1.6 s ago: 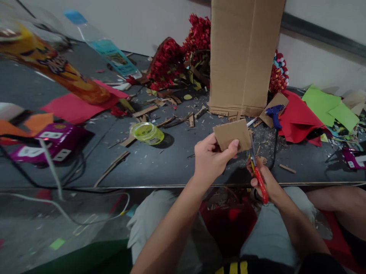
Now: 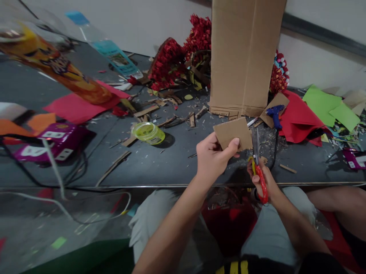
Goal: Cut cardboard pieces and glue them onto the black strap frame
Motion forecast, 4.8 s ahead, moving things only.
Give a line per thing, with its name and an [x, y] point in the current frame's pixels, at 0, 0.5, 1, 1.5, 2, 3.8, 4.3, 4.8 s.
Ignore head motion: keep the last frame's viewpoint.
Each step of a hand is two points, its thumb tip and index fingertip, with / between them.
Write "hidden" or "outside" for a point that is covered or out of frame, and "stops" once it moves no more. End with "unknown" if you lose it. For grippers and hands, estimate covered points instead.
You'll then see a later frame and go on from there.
small square cardboard piece: [233, 135] [231, 133] [232, 135] [231, 135] [214, 126] [184, 126] [184, 127] [176, 125]
red and yellow scissors: [258, 170] [256, 171] [257, 170] [257, 170] [273, 156] [303, 156] stops
left hand: [241, 139]/[233, 141] [239, 138]/[230, 140] [237, 139]/[232, 141] [239, 138]/[231, 140] [221, 130]/[213, 131] [190, 125]/[184, 125] [190, 126]/[185, 122] [176, 124]/[174, 123]
right hand: [246, 175]/[246, 169] [244, 178]/[244, 168] [246, 179]/[245, 165] [250, 176]/[252, 171] [263, 161]/[265, 156] unknown

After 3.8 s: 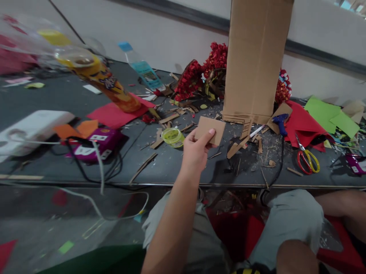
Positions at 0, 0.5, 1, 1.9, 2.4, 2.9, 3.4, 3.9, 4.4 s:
small square cardboard piece: [210, 131] [210, 132] [202, 130] [209, 129] [223, 142] [233, 147] [236, 149] stops
blue hot glue gun: [281, 122] [281, 122] [281, 122] [295, 115] [301, 131] [289, 144] [283, 151] stops
left hand: [216, 130]/[208, 130] [216, 131]/[210, 128] [202, 130]/[201, 128] [212, 131]/[205, 128] [224, 145]/[224, 141] [232, 149]/[234, 147] [236, 152]/[234, 148] stops

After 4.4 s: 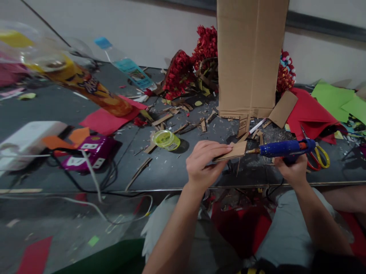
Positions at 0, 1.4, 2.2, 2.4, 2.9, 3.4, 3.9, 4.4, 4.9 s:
blue hot glue gun: [287, 149] [286, 147] [286, 147] [287, 146] [286, 146] [292, 142] [287, 146] stops

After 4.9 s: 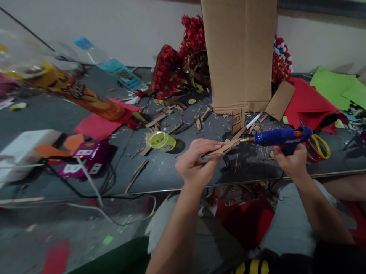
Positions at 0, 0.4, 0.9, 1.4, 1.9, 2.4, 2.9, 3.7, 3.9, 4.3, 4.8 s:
blue hot glue gun: [283, 139] [284, 137] [282, 137] [291, 138] [283, 147] [284, 147] [284, 144] [285, 141] [285, 140] stops
right hand: [273, 147]/[279, 156] [275, 148]/[279, 156] [278, 145]/[285, 152] [270, 147]/[280, 154] [271, 155]/[279, 162] [273, 154]/[279, 161] [273, 152]/[280, 158] [276, 148]/[280, 152] [278, 147]/[283, 155] stops

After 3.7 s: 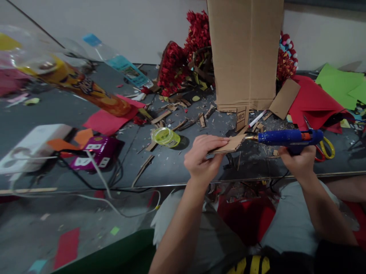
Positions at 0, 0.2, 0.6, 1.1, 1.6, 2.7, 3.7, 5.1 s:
small square cardboard piece: [229, 145] [229, 145] [227, 145] [226, 144] [215, 144] [204, 128] [217, 139] [218, 143]
blue hot glue gun: [289, 139] [289, 139] [290, 137] [289, 136] [284, 135] [287, 113] [279, 116] [279, 116]
left hand: [225, 146]/[227, 145] [226, 146]/[226, 145] [226, 145]/[226, 145] [227, 146]/[224, 145] [221, 142]/[218, 141] [202, 132]/[197, 130] [213, 141]/[215, 140] [215, 144]/[217, 143]
right hand: [280, 146]/[283, 151] [282, 145]/[286, 154] [283, 144]/[286, 152] [283, 144]/[287, 152] [276, 142]/[281, 146] [289, 118]/[291, 117] [260, 145]/[260, 147] [244, 144]/[240, 142]

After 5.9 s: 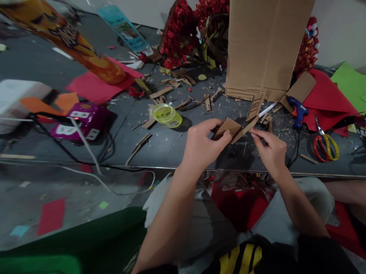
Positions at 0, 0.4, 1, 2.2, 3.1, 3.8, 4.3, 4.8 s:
small square cardboard piece: [228, 130] [228, 129] [230, 130] [232, 130] [234, 130] [236, 132] stops
left hand: [226, 132]/[226, 133] [226, 132]/[225, 134] [227, 132]/[227, 133] [229, 132]/[230, 132] [230, 132]/[230, 133] [233, 133]/[235, 134] stops
right hand: [255, 135]/[249, 133] [255, 135]/[248, 133] [254, 136]/[255, 131] [239, 151]/[239, 144] [245, 147]/[242, 135] [247, 147]/[245, 138] [247, 146]/[246, 135] [250, 144]/[250, 134]

